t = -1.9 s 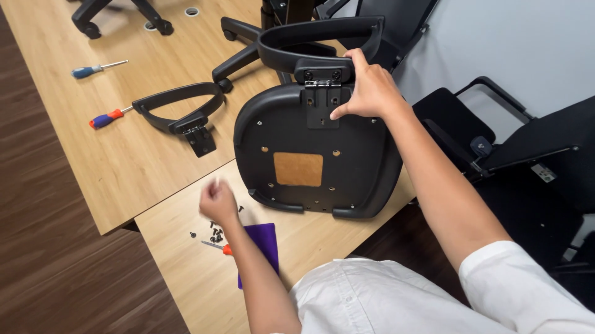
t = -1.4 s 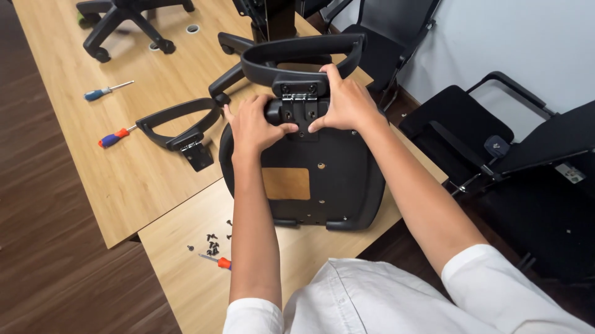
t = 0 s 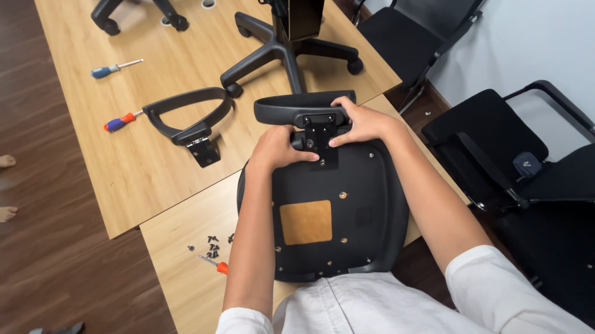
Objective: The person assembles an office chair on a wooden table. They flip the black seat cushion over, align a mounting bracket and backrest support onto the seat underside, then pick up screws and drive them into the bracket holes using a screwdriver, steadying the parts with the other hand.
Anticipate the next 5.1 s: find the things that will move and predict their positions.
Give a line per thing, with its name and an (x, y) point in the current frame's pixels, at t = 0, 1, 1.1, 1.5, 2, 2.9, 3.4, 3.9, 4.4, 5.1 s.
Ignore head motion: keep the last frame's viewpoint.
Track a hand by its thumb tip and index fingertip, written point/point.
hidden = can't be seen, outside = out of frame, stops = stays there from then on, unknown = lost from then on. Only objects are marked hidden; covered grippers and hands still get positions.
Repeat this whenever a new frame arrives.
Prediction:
black seat cushion: (323, 209) (324, 205) (323, 205) (324, 206) (324, 207) (328, 214) (329, 213) (333, 217) (333, 221) (328, 220)
black loop armrest with mounting bracket: (311, 115) (305, 121) (303, 122) (303, 126) (300, 127) (297, 135) stops
small black screw: (191, 248) (191, 248) (191, 248) (191, 248) (191, 248) (191, 248) (191, 248) (191, 248) (203, 263) (260, 166)
left hand: (315, 162)/(298, 137) (311, 159)/(288, 146) (310, 159)/(289, 144) (310, 163)/(288, 150) (308, 164)/(286, 152) (299, 163)/(276, 148) (209, 266)/(201, 263) (224, 258)/(214, 256) (210, 259)/(203, 261) (260, 171)/(255, 166)
right hand: (332, 147)/(333, 102) (332, 159)/(314, 110) (331, 159)/(315, 111) (331, 160)/(314, 114) (330, 158)/(331, 114) (330, 164)/(333, 137) (331, 164)/(335, 133) (334, 167)/(338, 138) (335, 168)/(339, 144) (328, 167)/(339, 144)

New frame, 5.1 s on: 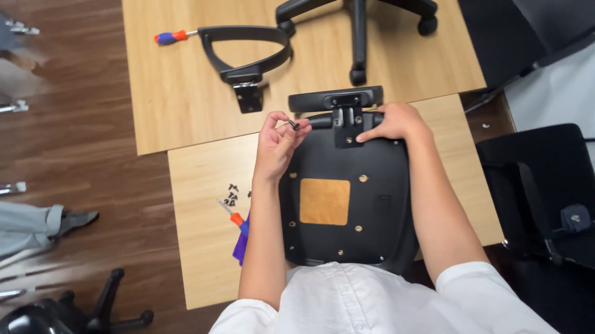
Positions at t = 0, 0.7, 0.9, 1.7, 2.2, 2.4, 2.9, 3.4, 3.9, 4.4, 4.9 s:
small black screw: (293, 124) (326, 114) (331, 118) (345, 118) hidden hidden hidden hidden hidden (338, 122) (338, 122)
left hand: (291, 127)/(287, 120) (321, 112)/(325, 111) (330, 124)/(331, 116) (350, 123)/(350, 114) (357, 120)/(360, 115) (355, 120)/(361, 114) (358, 121)/(353, 118) (353, 123)/(360, 116) (356, 123)/(359, 106) (345, 156)/(317, 104) (342, 155)/(321, 100)
right hand: (361, 143)/(381, 121) (361, 144)/(374, 112) (359, 141)/(374, 114) (360, 143)/(375, 116) (358, 144)/(375, 116) (358, 143)/(375, 113) (359, 144)/(374, 113) (359, 144)/(375, 109) (361, 143)/(377, 117) (362, 145)/(376, 108) (356, 124)/(379, 116)

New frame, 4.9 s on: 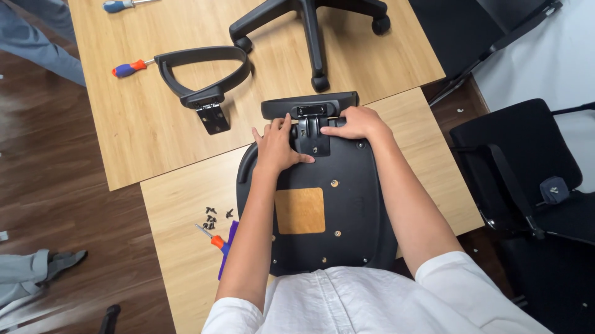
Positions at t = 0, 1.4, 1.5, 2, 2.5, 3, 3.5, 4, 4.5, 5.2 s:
left hand: (312, 166)/(286, 115) (328, 135)/(325, 120) (332, 134)/(324, 121) (326, 135)/(327, 121) (325, 135)/(326, 122) (312, 156)/(284, 119) (306, 143)/(288, 124) (307, 142)/(292, 118) (308, 145)/(291, 119) (238, 165)/(231, 161)
right hand: (322, 134)/(346, 122) (321, 114)/(344, 127) (320, 114)/(343, 126) (321, 117)/(343, 123) (321, 116)/(344, 123) (322, 114)/(345, 124) (323, 122)/(347, 120) (325, 131)/(347, 113) stops

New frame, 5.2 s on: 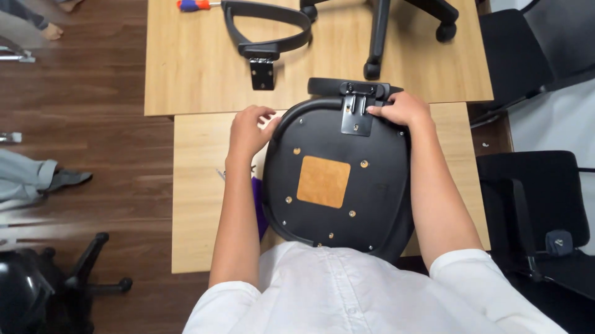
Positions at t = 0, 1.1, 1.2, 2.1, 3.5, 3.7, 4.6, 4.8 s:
black loop armrest with mounting bracket: (355, 92) (360, 91) (359, 91) (361, 87) (363, 81) stops
orange and blue screwdriver: (224, 177) (209, 168) (204, 158) (256, 113) (375, 92) (377, 93) (387, 91) (389, 90)
left hand: (278, 118)/(272, 113) (219, 173)/(212, 179) (213, 164)/(205, 170) (257, 116)/(234, 115) (381, 99)/(366, 78) (380, 99)/(368, 78) (393, 101)/(377, 72) (393, 101)/(382, 69)

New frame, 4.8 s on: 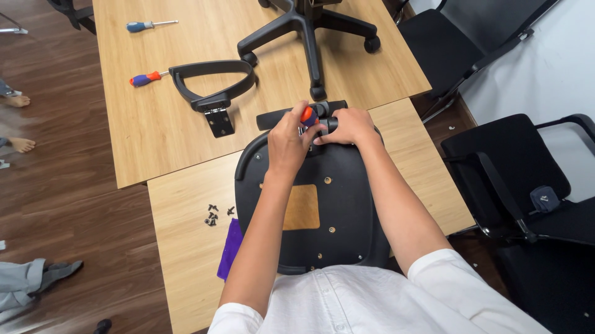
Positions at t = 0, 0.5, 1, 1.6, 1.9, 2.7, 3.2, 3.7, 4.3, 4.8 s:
left hand: (325, 126)/(306, 102) (319, 116)/(316, 94) (299, 129)/(325, 104) (301, 123)/(323, 97) (301, 129)/(328, 103) (287, 138)/(304, 110) (298, 125)/(309, 103) (300, 128)/(316, 98) (301, 124)/(319, 98) (308, 117)/(310, 93)

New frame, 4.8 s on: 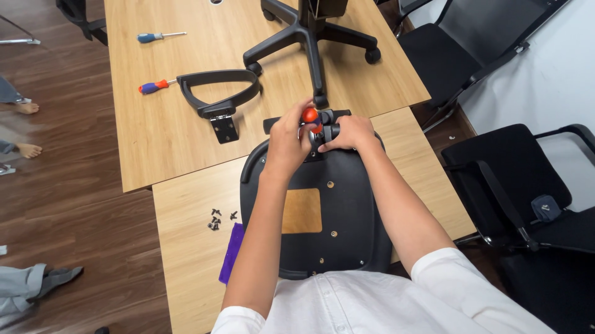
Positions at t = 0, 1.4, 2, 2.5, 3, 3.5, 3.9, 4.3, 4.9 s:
left hand: (310, 124)/(312, 101) (306, 129)/(325, 107) (305, 127)/(318, 100) (322, 125)/(320, 106) (304, 133)/(326, 111) (312, 123)/(312, 101) (292, 130)/(310, 99) (317, 125)/(318, 104) (321, 116)/(310, 99)

